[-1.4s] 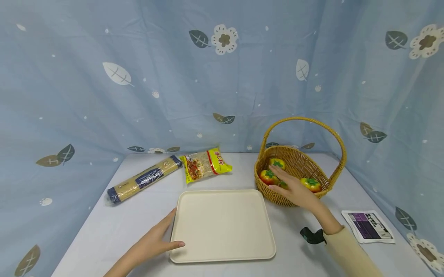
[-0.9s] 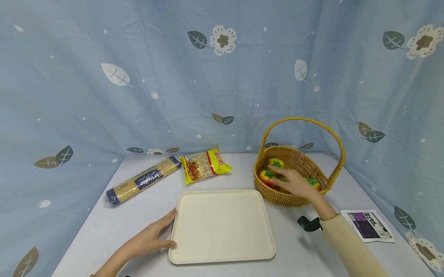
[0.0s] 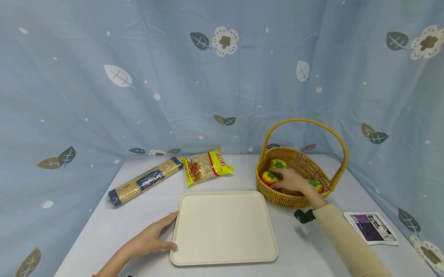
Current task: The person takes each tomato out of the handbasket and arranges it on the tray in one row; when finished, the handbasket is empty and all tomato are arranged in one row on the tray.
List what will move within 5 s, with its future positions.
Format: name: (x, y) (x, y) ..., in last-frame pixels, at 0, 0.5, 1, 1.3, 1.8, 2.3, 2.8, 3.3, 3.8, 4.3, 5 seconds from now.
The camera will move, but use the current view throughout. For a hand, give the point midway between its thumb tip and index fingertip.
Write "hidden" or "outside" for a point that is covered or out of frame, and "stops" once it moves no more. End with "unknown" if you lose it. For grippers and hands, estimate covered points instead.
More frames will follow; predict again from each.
red and yellow tomato: (270, 179) (269, 179) (272, 177) (273, 175) (269, 173) (255, 179) (238, 187) (216, 196) (202, 198) (192, 204) (187, 208)
right hand: (269, 179) (269, 179) (272, 178) (274, 177) (270, 174) (255, 181) (238, 189) (215, 198) (201, 200) (189, 205) (184, 209)

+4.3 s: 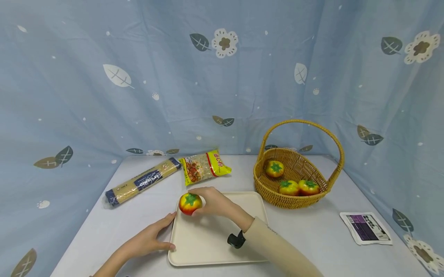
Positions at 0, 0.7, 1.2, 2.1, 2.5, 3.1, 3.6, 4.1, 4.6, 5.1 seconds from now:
right hand: (188, 205) (183, 209) (182, 209) (195, 207) (211, 207) (241, 202) (274, 196) (293, 187) (289, 188) (289, 189)

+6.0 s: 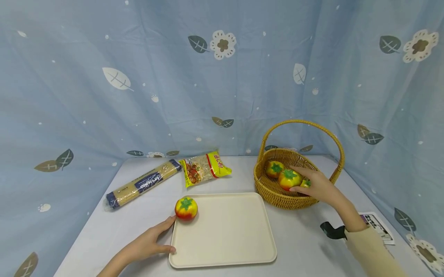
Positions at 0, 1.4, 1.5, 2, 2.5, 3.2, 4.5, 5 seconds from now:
red and yellow tomato: (289, 180) (241, 203) (237, 206) (222, 209) (210, 210) stops
right hand: (290, 180) (240, 204) (236, 206) (221, 209) (209, 210) (206, 209) (206, 209) (210, 207)

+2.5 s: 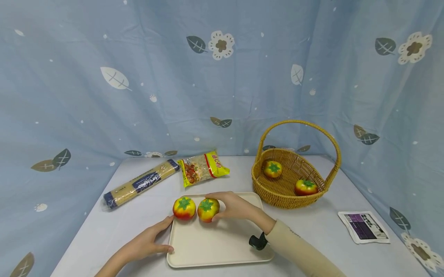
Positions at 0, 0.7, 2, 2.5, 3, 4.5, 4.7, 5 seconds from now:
right hand: (207, 210) (205, 208) (204, 209) (209, 207) (221, 203) (280, 174) (289, 176) (297, 180)

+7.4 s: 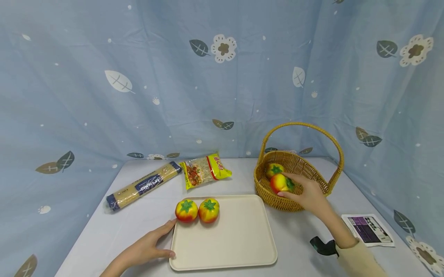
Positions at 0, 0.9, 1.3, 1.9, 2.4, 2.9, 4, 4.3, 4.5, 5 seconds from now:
red and yellow tomato: (282, 184) (254, 195) (244, 202) (234, 213) (230, 214) stops
right hand: (282, 186) (252, 197) (241, 204) (230, 213) (226, 215) (226, 215) (234, 212) (241, 205) (246, 199) (265, 183)

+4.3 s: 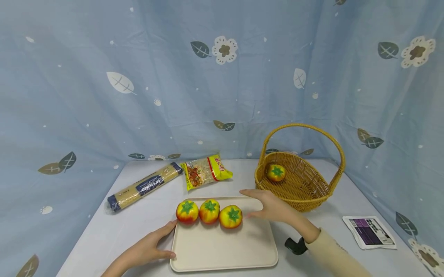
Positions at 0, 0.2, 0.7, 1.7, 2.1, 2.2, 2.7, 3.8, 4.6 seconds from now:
right hand: (242, 206) (247, 201) (265, 184) (281, 164) (278, 171) (277, 171) (276, 173) (277, 171) (279, 175)

